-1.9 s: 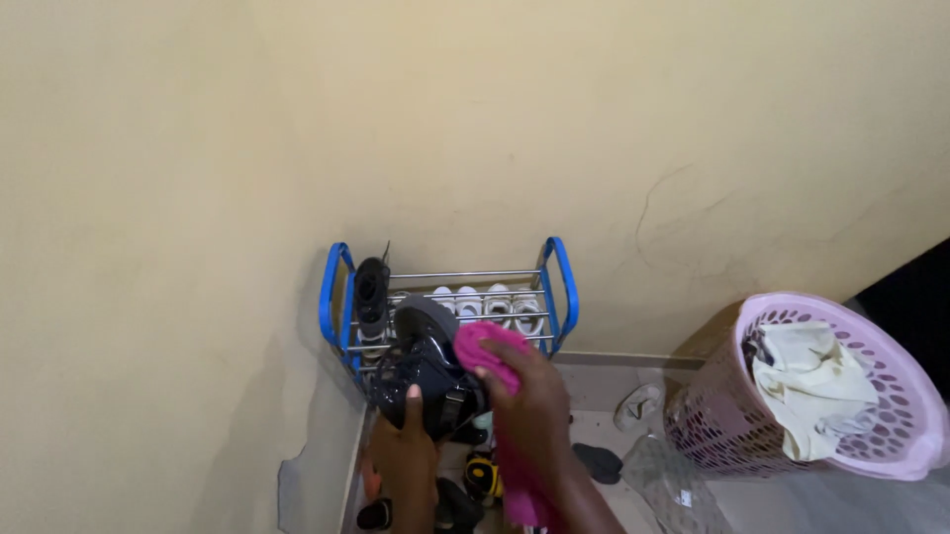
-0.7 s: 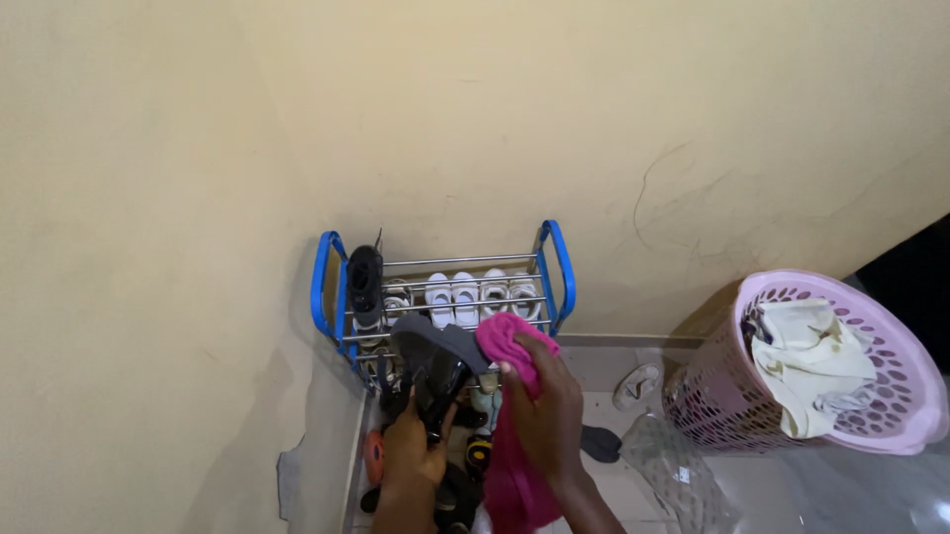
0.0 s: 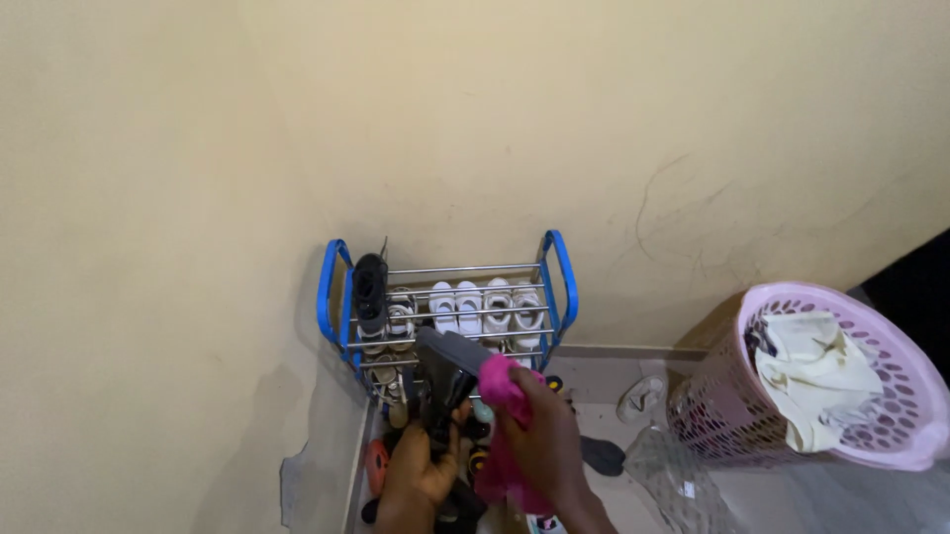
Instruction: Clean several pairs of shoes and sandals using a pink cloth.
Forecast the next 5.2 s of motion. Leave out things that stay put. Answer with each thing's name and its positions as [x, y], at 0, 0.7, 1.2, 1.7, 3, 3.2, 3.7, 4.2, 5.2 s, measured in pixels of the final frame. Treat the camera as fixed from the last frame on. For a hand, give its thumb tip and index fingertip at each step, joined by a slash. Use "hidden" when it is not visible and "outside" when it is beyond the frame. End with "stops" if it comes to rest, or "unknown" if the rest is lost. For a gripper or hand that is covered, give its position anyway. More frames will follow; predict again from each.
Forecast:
pink cloth: [502, 403] [509, 496] [498, 481] [533, 432] [451, 381] [450, 385] [437, 384] [446, 404] [484, 407]
shiny black buckle shoe: [447, 377] [466, 370] [477, 390] [436, 357] [422, 296] [421, 295] [418, 290] [409, 294] [409, 294]
left hand: [431, 410]/[444, 395] [403, 400]/[444, 394] [443, 408]/[452, 401] [433, 381]/[412, 367] [442, 328]/[428, 313] [443, 329]/[428, 315] [441, 328]/[420, 316] [436, 356]/[408, 336] [455, 393]/[447, 393]
right hand: [500, 403]/[512, 367] [472, 427]/[497, 378] [523, 400]/[504, 400] [438, 426]/[457, 372] [444, 326]/[447, 318] [442, 327]/[446, 312] [435, 320]/[432, 297] [457, 364]/[484, 339] [517, 400]/[530, 370]

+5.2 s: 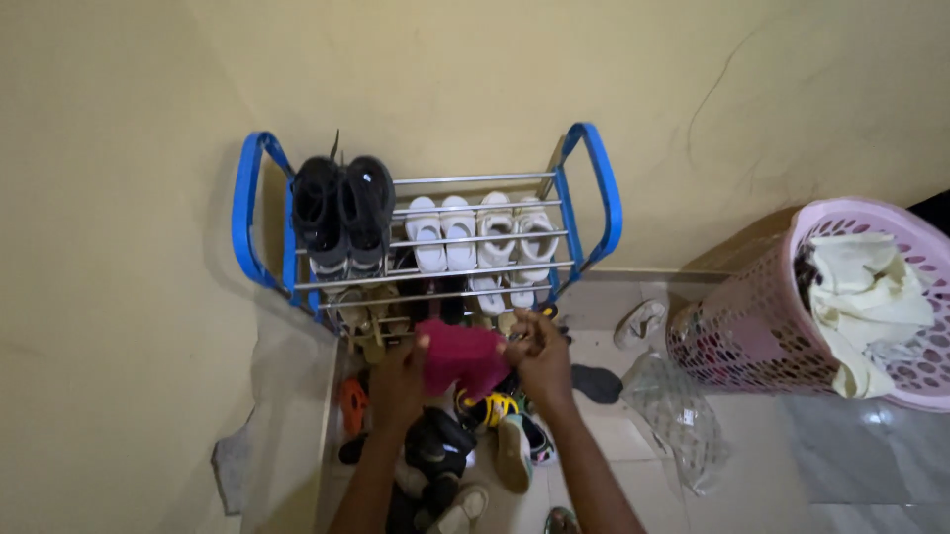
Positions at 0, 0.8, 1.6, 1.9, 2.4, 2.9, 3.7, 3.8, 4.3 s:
pink cloth: [462, 357] [486, 359] [490, 377] [494, 412] [485, 508] [548, 440] [514, 396] [504, 400] [485, 421]
left hand: [425, 343]/[416, 340] [457, 343]/[445, 336] [465, 366]/[453, 349] [475, 400]/[471, 398] [456, 469]/[468, 473] [417, 422]/[416, 421] [438, 410]/[438, 403] [441, 408]/[439, 400] [442, 385]/[440, 389]
right hand: [502, 349]/[518, 313] [527, 343]/[530, 315] [517, 372]/[514, 360] [509, 408]/[504, 395] [494, 481]/[479, 479] [556, 421]/[551, 419] [513, 384]/[513, 379] [504, 389]/[506, 384] [482, 422]/[483, 399]

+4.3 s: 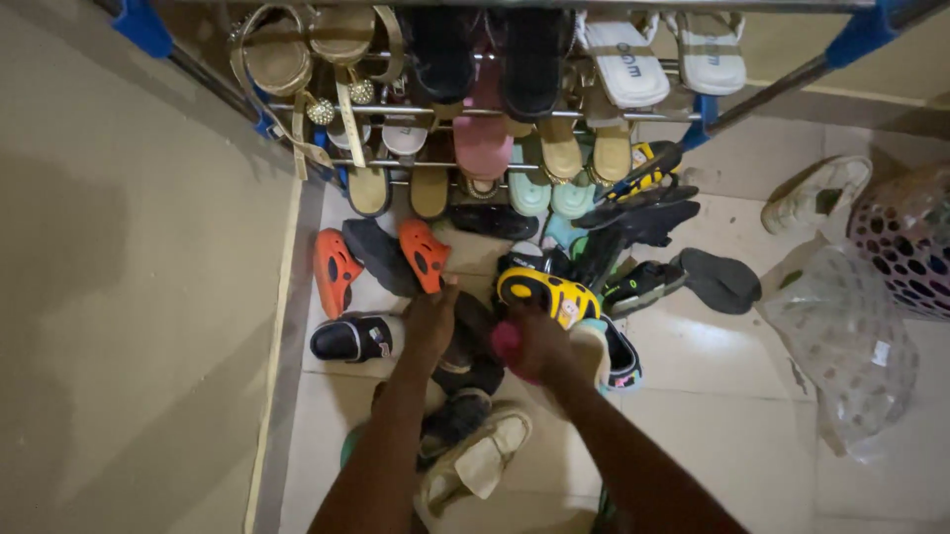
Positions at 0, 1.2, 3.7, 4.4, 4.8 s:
left hand: [453, 289]/[449, 294] [475, 275]/[482, 253] unknown
right hand: [504, 346]/[509, 315] [501, 318]/[514, 324] unknown

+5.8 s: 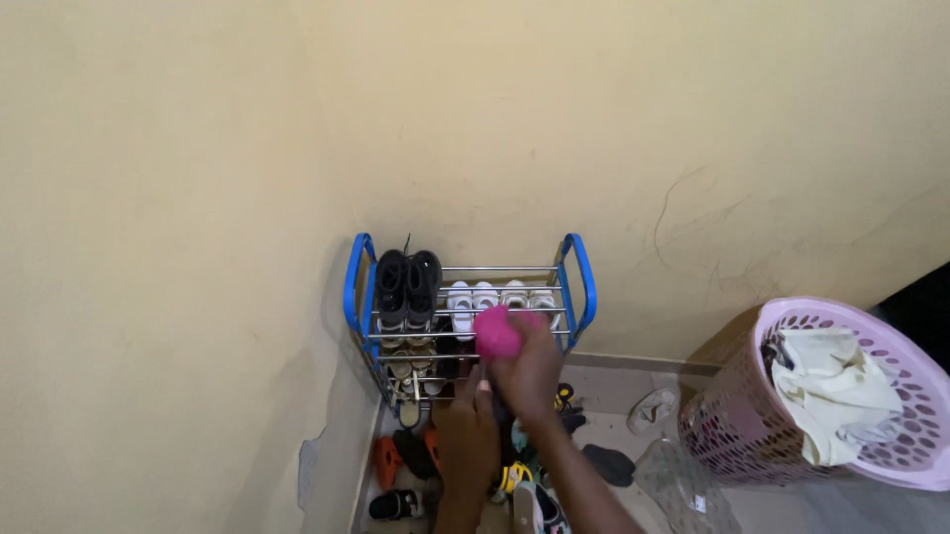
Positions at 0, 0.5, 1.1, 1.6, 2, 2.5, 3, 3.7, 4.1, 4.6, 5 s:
pink cloth: [499, 332] [490, 349] [501, 334] [533, 312] [521, 351] [514, 299] [548, 219] [524, 266] [537, 175] [580, 297] [524, 270]
dark gray slip-on shoe: [500, 415] [493, 423] [501, 414] [500, 399] [487, 370] [478, 315] [523, 296] [487, 282] [511, 288] [499, 300] [517, 338]
left hand: [483, 385]/[483, 366] [463, 386]/[476, 393] [468, 385]/[506, 392] [497, 401]/[506, 393] [487, 371]/[474, 341] [480, 312]/[482, 291] [511, 285]/[513, 271] [484, 276]/[494, 273] [503, 274]/[510, 263] [484, 302]/[492, 297] [510, 309]/[522, 292]
right hand: [495, 349]/[508, 320] [483, 359]/[493, 345] [494, 347]/[498, 326] [524, 304]/[532, 293] [504, 360]/[524, 334] [513, 313]/[515, 273] [541, 239]/[539, 211] [522, 285]/[520, 251] [527, 214]/[528, 173] [587, 304]/[599, 255] [520, 268]/[522, 241]

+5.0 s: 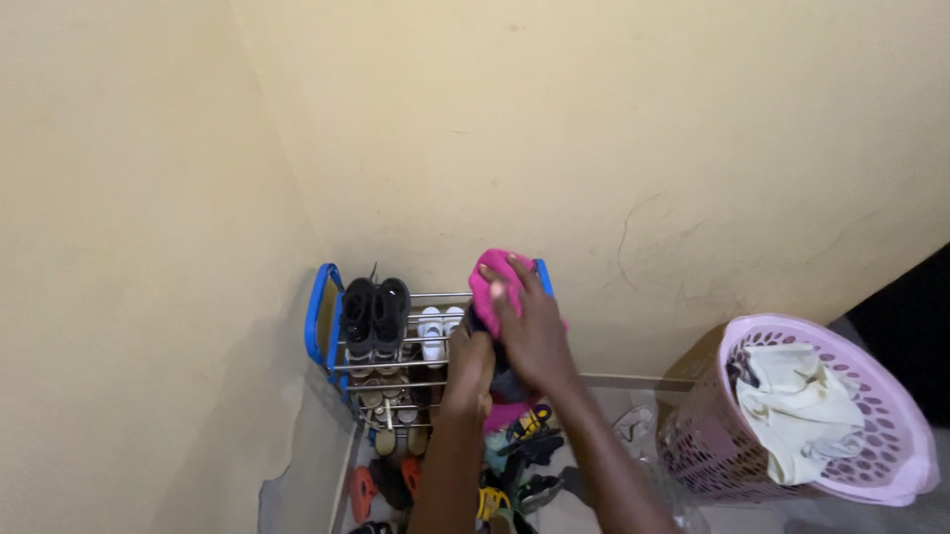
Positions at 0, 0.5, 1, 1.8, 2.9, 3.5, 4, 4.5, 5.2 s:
pink cloth: [497, 289] [501, 321] [488, 290] [511, 361] [488, 324] [521, 330] [533, 367] [496, 336] [513, 301]
dark gray slip-on shoe: [497, 356] [474, 330] [489, 370] [474, 343] [473, 329] [490, 348] [467, 362] [472, 363] [491, 363]
left hand: [489, 328]/[501, 311] [479, 321]/[489, 313] [475, 344]/[487, 340] [464, 337]/[478, 337] [479, 343]/[450, 306] [469, 331]/[498, 321] [442, 331]/[461, 336] [451, 325]/[466, 333] [449, 332]/[467, 327]
right hand: [492, 287]/[496, 261] [505, 343]/[505, 307] [485, 290]/[495, 286] [492, 359]/[496, 338] [496, 341]/[473, 288] [521, 341]/[510, 308] [517, 339]/[533, 310] [487, 334]/[492, 318] [494, 279]/[498, 275]

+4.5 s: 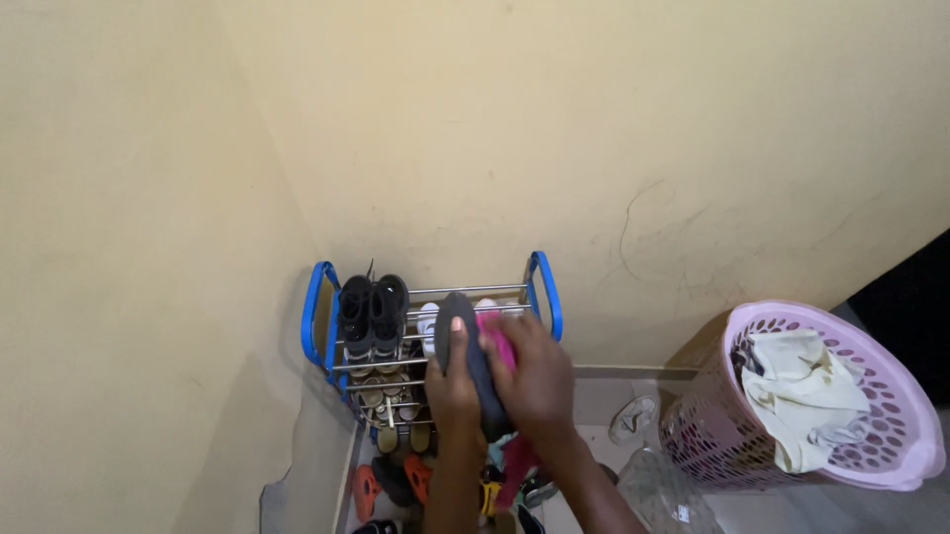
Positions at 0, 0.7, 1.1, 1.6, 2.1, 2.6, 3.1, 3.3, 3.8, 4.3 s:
pink cloth: [497, 341] [515, 305] [512, 420] [503, 397] [482, 348] [469, 345] [487, 354] [495, 387] [497, 398] [493, 418]
dark gray slip-on shoe: [473, 366] [492, 367] [466, 370] [469, 354] [460, 362] [440, 329] [454, 384] [456, 377] [455, 388] [463, 403]
left hand: [451, 328]/[467, 335] [449, 336]/[468, 330] [434, 332]/[454, 342] [465, 325]/[466, 333] [452, 327]/[474, 326] [444, 339]/[468, 341] [423, 342]/[470, 336] [423, 365]/[468, 358] [420, 376]/[463, 370] [439, 387]/[481, 390]
right hand: [488, 339]/[493, 323] [495, 283]/[499, 278] [492, 403]/[495, 388] [494, 393]/[495, 370] [480, 340]/[487, 324] [468, 353]/[473, 328] [481, 370]/[489, 336] [483, 415]/[486, 389] [486, 425]/[490, 396] [479, 418]/[483, 399]

